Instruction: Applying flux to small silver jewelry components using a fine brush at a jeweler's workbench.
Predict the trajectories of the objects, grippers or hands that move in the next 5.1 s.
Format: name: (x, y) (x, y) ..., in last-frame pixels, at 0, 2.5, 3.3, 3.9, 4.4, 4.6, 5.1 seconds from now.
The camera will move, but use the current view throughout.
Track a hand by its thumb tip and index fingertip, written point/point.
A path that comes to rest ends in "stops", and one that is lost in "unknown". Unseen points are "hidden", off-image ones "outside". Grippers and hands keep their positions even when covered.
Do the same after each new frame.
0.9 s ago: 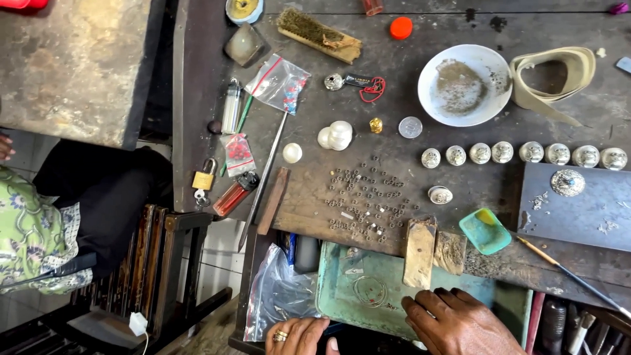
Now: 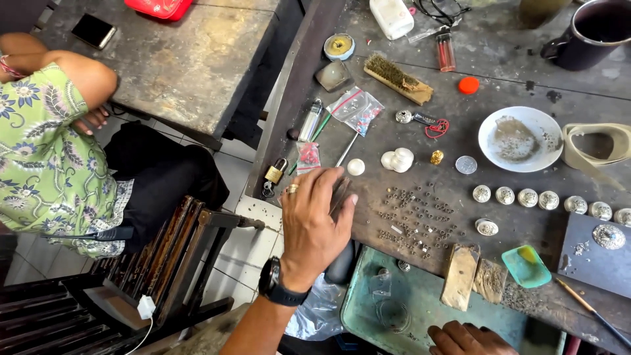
small silver disc: (356, 167) (347, 232) (462, 276) (466, 274) (469, 275) (467, 274) (458, 272)
left hand: (351, 197)/(341, 175) (357, 246)/(355, 224) (482, 286)/(482, 261) (479, 282)/(484, 259) (473, 279)/(480, 263) (468, 279)/(478, 262) (423, 293)/(412, 267)
right hand: (431, 345)/(432, 328) (438, 333)/(436, 322) (452, 340)/(450, 336) (448, 343)/(449, 337) (446, 352)/(445, 343) (445, 348)/(443, 342) (454, 348)/(457, 345)

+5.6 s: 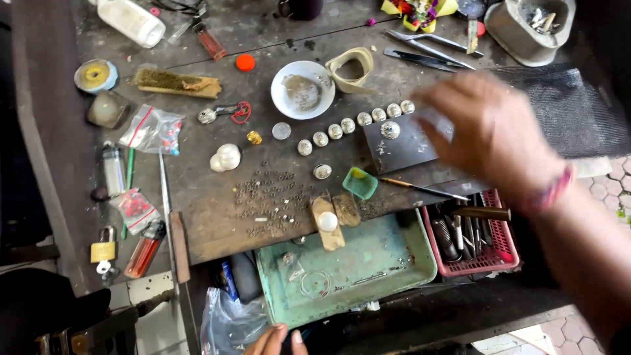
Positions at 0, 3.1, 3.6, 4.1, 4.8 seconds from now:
metal tweezers: (422, 60) (402, 188) (398, 188) (416, 198) (393, 221)
right hand: (412, 117)/(413, 97) (387, 185)/(394, 177) (383, 184)/(388, 178) (396, 191)/(406, 192) (376, 224)/(378, 218)

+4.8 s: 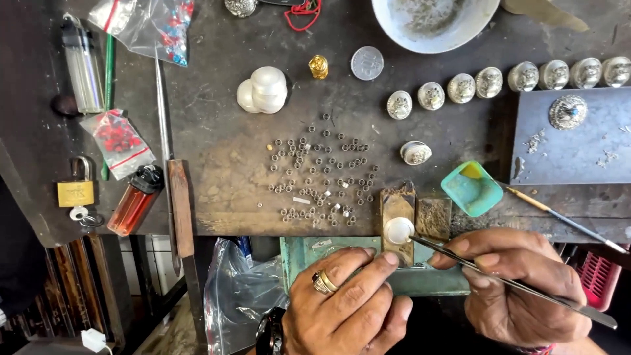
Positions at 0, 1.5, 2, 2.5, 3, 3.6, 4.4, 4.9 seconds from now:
metal tweezers: (513, 281) (507, 275) (505, 274) (508, 270) (503, 270) (491, 268) stops
left hand: (409, 305)/(387, 291) (401, 292)/(385, 287) (401, 289)/(387, 284) (399, 286)/(388, 280) (404, 288)/(393, 280) stops
right hand: (478, 269)/(483, 261) (473, 262)/(480, 256) (470, 264)/(478, 255) (484, 258)/(482, 259) (475, 252)/(474, 246) (474, 261)/(469, 259) stops

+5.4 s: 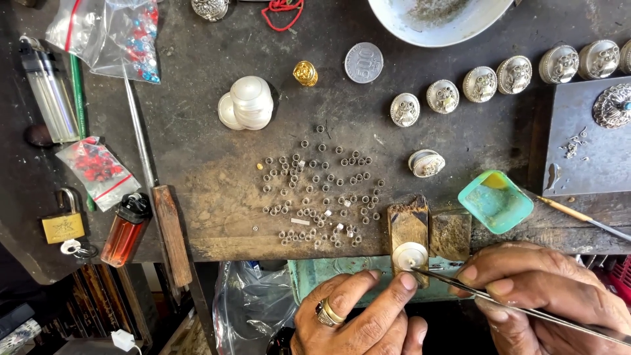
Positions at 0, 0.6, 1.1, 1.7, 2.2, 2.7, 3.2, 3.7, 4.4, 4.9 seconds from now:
small silver disc: (409, 257) (409, 257) (409, 257) (403, 261) (422, 273) (436, 271) (428, 271) (410, 272) (404, 271) (402, 276)
metal tweezers: (523, 308) (525, 305) (546, 292) (537, 289) (524, 292) (569, 293) (559, 292) (538, 292) (527, 296) (523, 300)
left hand: (419, 321)/(402, 308) (419, 320)/(402, 310) (409, 331)/(377, 338) (392, 306)/(370, 325) (389, 300)/(357, 311) (392, 303)/(364, 316) (394, 306)/(366, 316) (385, 301)/(361, 313) (381, 298)/(354, 312) (386, 295)/(349, 300)
right hand: (494, 301)/(495, 297) (503, 300)/(508, 291) (501, 281)/(483, 276) (498, 284)/(518, 265) (485, 286)/(497, 270) (528, 281)/(551, 275) (514, 283)/(503, 282) (499, 292)/(499, 276) (493, 285)/(505, 274) (491, 292)/(494, 277)

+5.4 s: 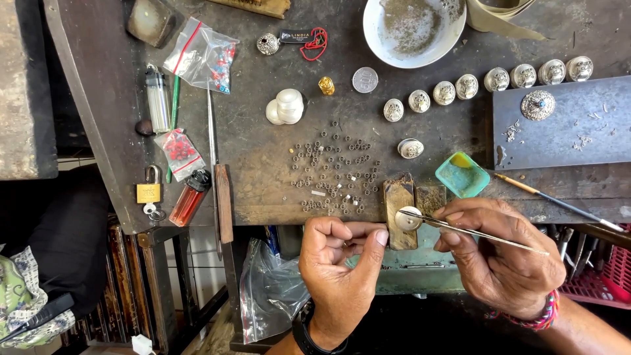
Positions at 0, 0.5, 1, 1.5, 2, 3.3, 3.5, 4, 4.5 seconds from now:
small silver disc: (408, 218) (411, 217) (399, 219) (399, 216) (398, 222) (388, 230) (387, 234) (306, 217) (250, 161)
metal tweezers: (473, 232) (494, 226) (488, 229) (487, 228) (486, 234) (491, 231) (500, 232) (504, 230) (512, 239)
left hand: (380, 234)/(349, 239) (405, 249)/(376, 261) (401, 244)/(375, 256) (399, 242)/(364, 251) (393, 243)/(360, 252) (373, 238)/(343, 246) (371, 242)/(344, 250) (290, 233)/(271, 245) (234, 158)/(213, 171)
right hand: (450, 227)/(456, 219) (467, 223)/(460, 230) (458, 228)/(467, 218) (459, 225)/(458, 234) (458, 232)/(452, 242) (459, 230)/(451, 244) (472, 233)/(474, 224) (488, 230)/(499, 219) (507, 236)/(513, 230)

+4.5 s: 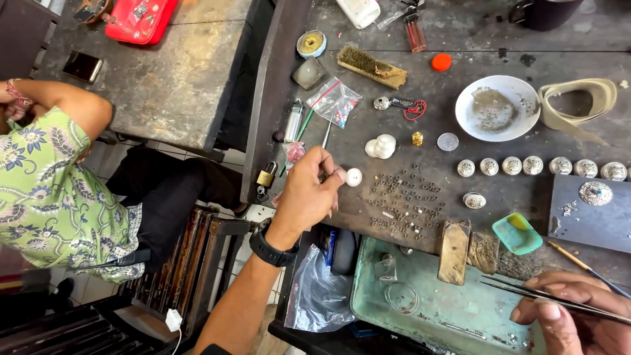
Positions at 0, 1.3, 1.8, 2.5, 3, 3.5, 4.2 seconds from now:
metal tweezers: (557, 299) (577, 310) (573, 311) (578, 313) (609, 324) outside (607, 318)
left hand: (343, 171)/(328, 175) (395, 151)/(377, 137) (390, 142)/(381, 135) (388, 129)/(381, 127) unknown
right hand: (552, 293)/(559, 292) (554, 309)/(556, 289) (549, 309)/(559, 293) (552, 313)/(558, 295) (587, 312)/(537, 281) outside/(599, 303) (573, 309)/(591, 301)

